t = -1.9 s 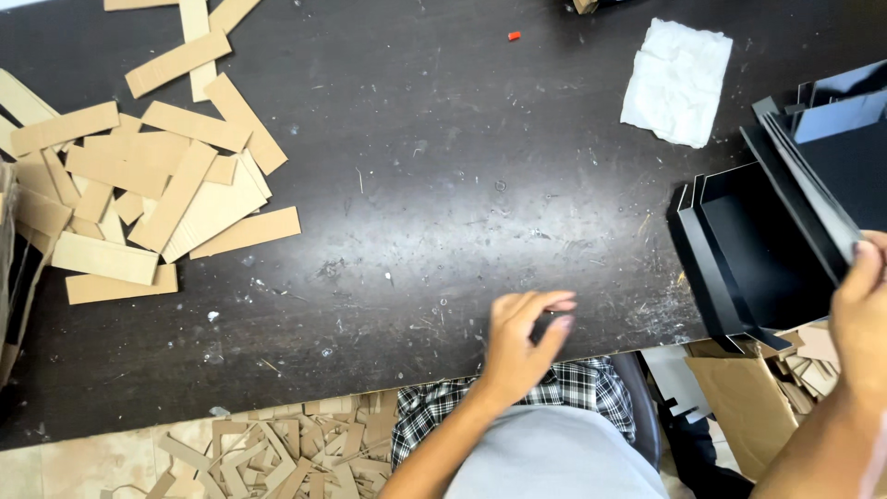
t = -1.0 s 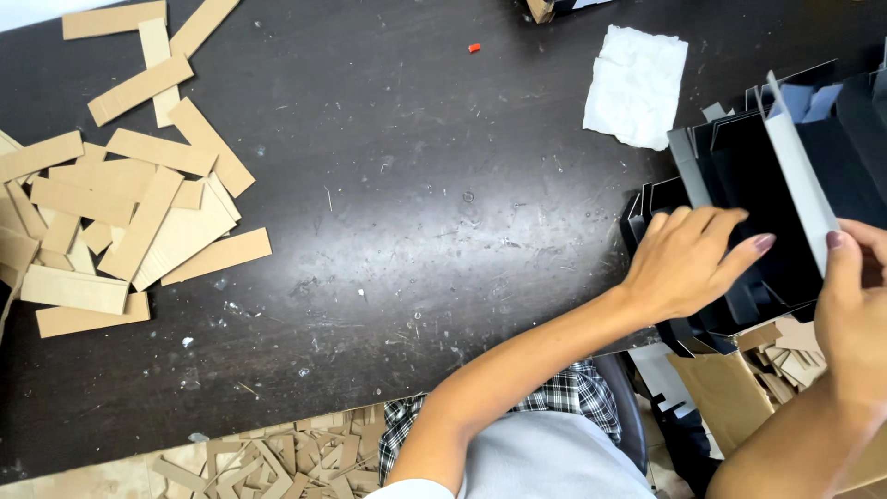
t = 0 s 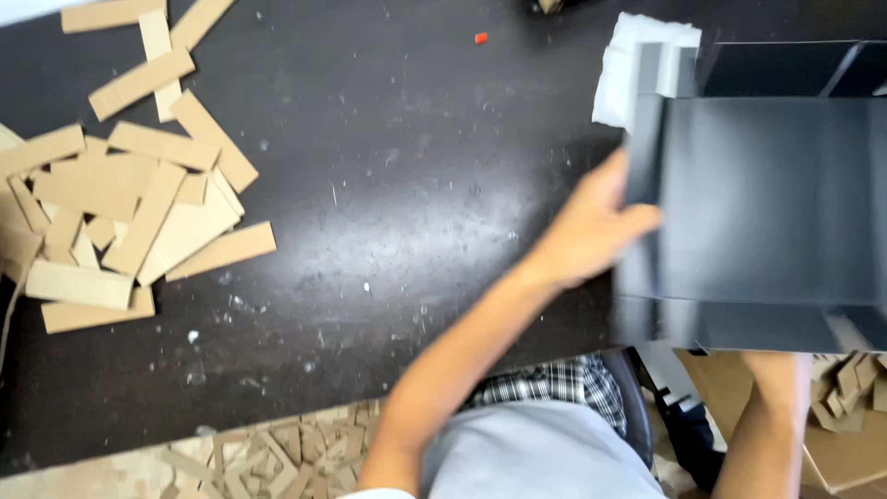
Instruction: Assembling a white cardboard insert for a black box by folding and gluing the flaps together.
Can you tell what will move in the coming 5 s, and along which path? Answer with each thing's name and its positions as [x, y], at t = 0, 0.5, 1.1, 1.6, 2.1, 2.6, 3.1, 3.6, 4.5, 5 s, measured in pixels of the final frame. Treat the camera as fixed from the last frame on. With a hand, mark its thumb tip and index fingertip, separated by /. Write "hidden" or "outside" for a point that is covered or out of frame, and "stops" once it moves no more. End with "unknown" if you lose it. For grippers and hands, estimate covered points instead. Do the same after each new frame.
black and white cardboard box blank: [783, 197] [615, 330] [465, 286] [459, 261] [472, 243] [486, 248] [495, 206] [465, 240] [428, 245] [426, 264]
left hand: [657, 214]/[675, 139] [432, 285]/[439, 243] [340, 317]/[335, 270] [345, 312]/[329, 264] [349, 288]/[323, 256] [341, 281]/[341, 254] [388, 305]/[317, 244] [419, 313]/[414, 218] [408, 248]/[423, 203] [392, 247]/[411, 234]

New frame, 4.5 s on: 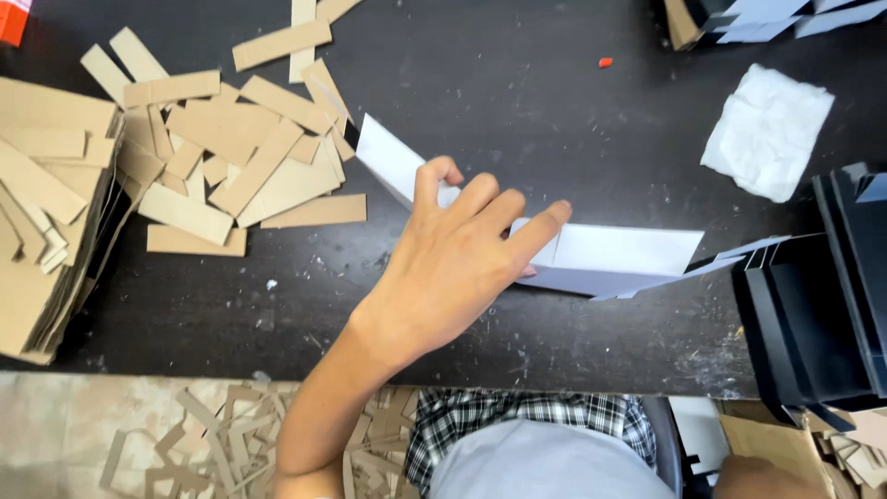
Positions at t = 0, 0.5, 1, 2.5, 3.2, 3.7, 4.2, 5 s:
black and white cardboard box blank: [527, 249] [521, 266] [484, 283] [490, 274] [557, 247] [478, 246] [495, 207] [499, 237]
small white glue bottle: hidden hidden hidden hidden hidden hidden outside [762, 315]
left hand: [519, 246]/[557, 205] [516, 241]/[545, 231] [530, 314]/[501, 289] [529, 332]/[488, 303] [518, 341]/[511, 326] [489, 322]/[458, 286] [516, 286]/[483, 248] [545, 309]/[500, 279]

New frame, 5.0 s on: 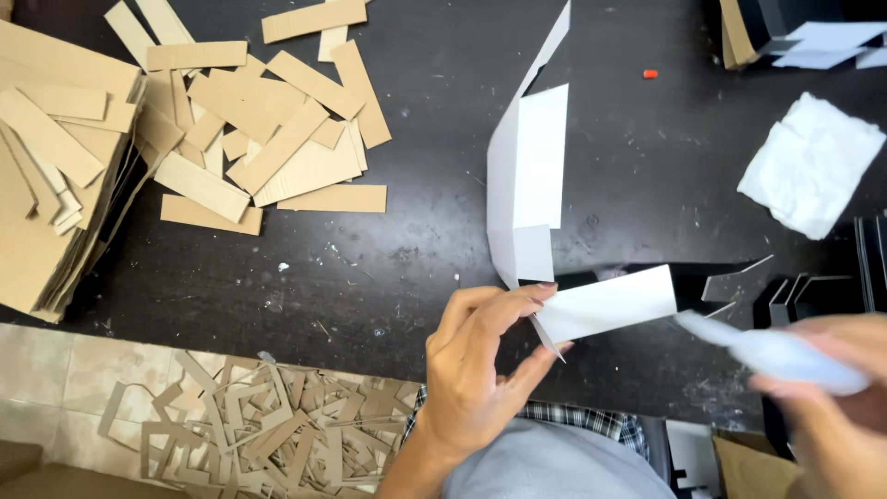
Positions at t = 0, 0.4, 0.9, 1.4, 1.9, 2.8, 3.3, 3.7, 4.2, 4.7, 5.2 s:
small white glue bottle: [787, 358] [688, 400] [670, 390] [665, 387] [662, 386] [666, 386] [668, 386] [670, 400] [671, 389] [677, 404] [723, 146]
left hand: [572, 335]/[531, 302] [576, 360]/[542, 328] [569, 359]/[538, 327] [568, 362]/[535, 328] [565, 361]/[533, 329] [568, 361]/[535, 325] [569, 363]/[536, 323] [565, 359]/[530, 312] [566, 357]/[537, 315] [563, 354]/[536, 310] [555, 349]/[524, 309]
right hand: [762, 368]/[789, 325] [673, 403]/[707, 384] [663, 396]/[691, 378] [660, 394]/[686, 372] [660, 391]/[685, 373] [668, 386]/[682, 370] [679, 389]/[682, 374] [681, 397]/[682, 391] [671, 395]/[681, 377] [696, 427]/[709, 399] [699, 156]/[722, 129]

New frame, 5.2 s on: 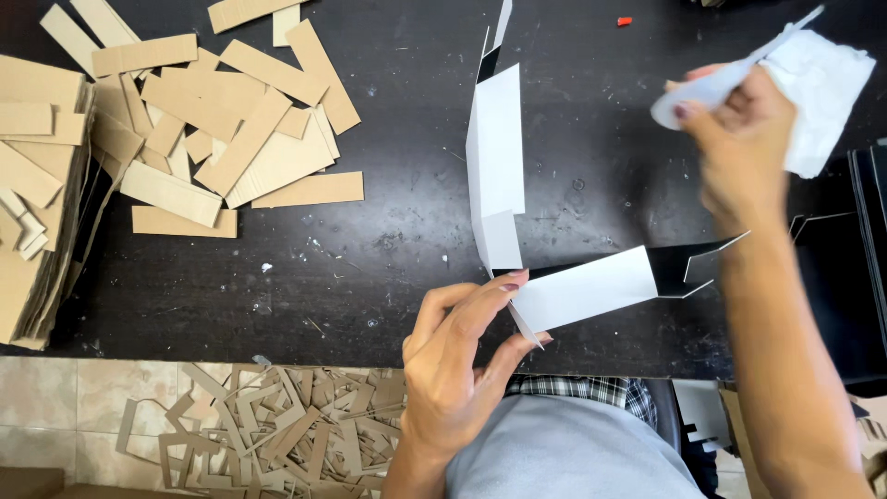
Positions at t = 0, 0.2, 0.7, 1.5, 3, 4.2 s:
black and white cardboard box blank: [504, 244] [498, 243] [496, 241] [539, 243] [551, 233] [507, 222]
small white glue bottle: [704, 91] [641, 78] [629, 89] stops
left hand: [545, 325]/[507, 287] [540, 326]/[502, 290] [544, 326]/[501, 288] [544, 354]/[517, 309] [551, 378]/[491, 331] [473, 314]/[507, 260]
right hand: [681, 107]/[703, 75] [627, 90]/[640, 69] [687, 124]/[707, 80] [597, 326]/[605, 321] [604, 307]/[582, 322] [531, 354]/[518, 329]

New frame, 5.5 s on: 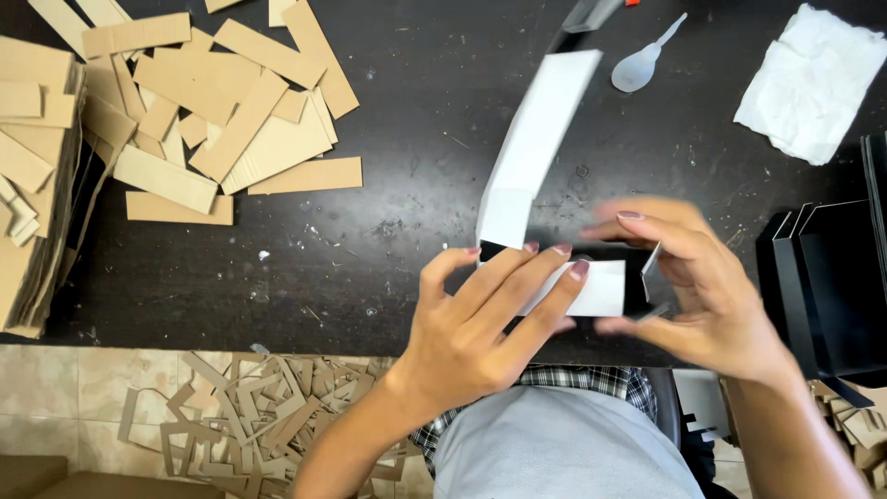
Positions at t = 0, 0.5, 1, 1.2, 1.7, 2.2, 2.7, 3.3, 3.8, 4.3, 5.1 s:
black and white cardboard box blank: [513, 215] [496, 210] [501, 221] [504, 233] [508, 240] [508, 242] [506, 241] [503, 240] [499, 233] [503, 231] [507, 228]
small white glue bottle: [638, 68] [641, 63] [813, 295] [769, 352] [737, 356] [730, 357] [736, 356] [715, 361] [788, 371] [703, 182] [692, 188]
left hand: [579, 311]/[576, 271] [595, 295]/[579, 254] [608, 292]/[590, 264] [618, 305]/[588, 271] [618, 316]/[589, 280] [614, 315]/[587, 280] [613, 314]/[586, 279] [609, 312]/[582, 275] [610, 305]/[577, 265] [612, 301]/[579, 261] [616, 311]/[595, 274]
right hand: [617, 325]/[634, 211] [628, 84]/[648, 38] [793, 308]/[827, 273] [771, 371]/[794, 338] [751, 362]/[757, 350] [751, 367]/[749, 354] [759, 360]/[756, 354] [775, 367]/[740, 362] [786, 369]/[801, 344] [683, 195]/[700, 179] [650, 305]/[678, 302]

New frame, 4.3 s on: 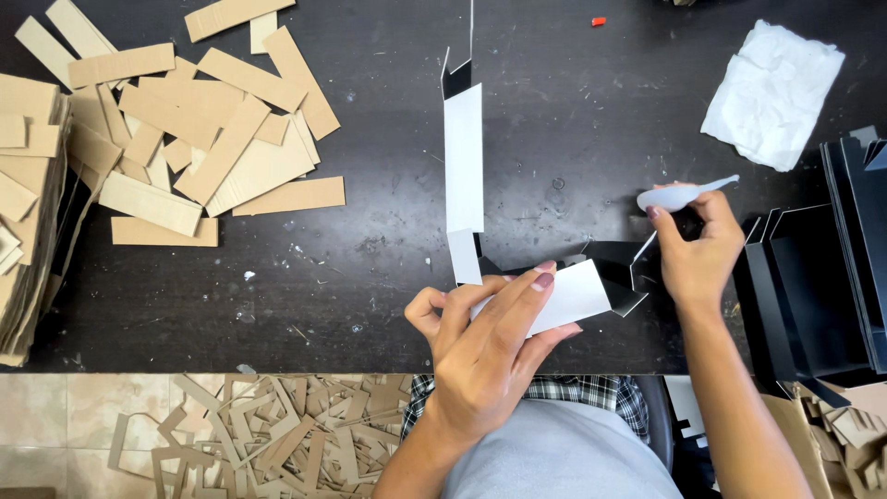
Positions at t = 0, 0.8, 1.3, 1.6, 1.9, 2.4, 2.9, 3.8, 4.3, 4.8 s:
black and white cardboard box blank: [471, 254] [476, 249] [506, 236] [505, 236] [500, 239] [493, 237] [475, 250] [465, 229] [468, 232] [509, 260]
left hand: [579, 318]/[542, 282] [582, 329]/[557, 294] [588, 332]/[591, 304] [571, 328]/[589, 306] [577, 338]/[577, 307] [571, 338]/[568, 305] [555, 341]/[540, 323] [514, 327]/[506, 319] [503, 332]/[503, 323] [447, 383]/[438, 344]
right hand: [655, 208]/[669, 193] [618, 321]/[643, 317] [627, 344]/[606, 336] [624, 353]/[597, 331] [618, 352]/[593, 333] [612, 351]/[588, 330] [594, 373]/[595, 318] [538, 310]/[536, 280] [538, 316]/[536, 275] [574, 312]/[603, 216]

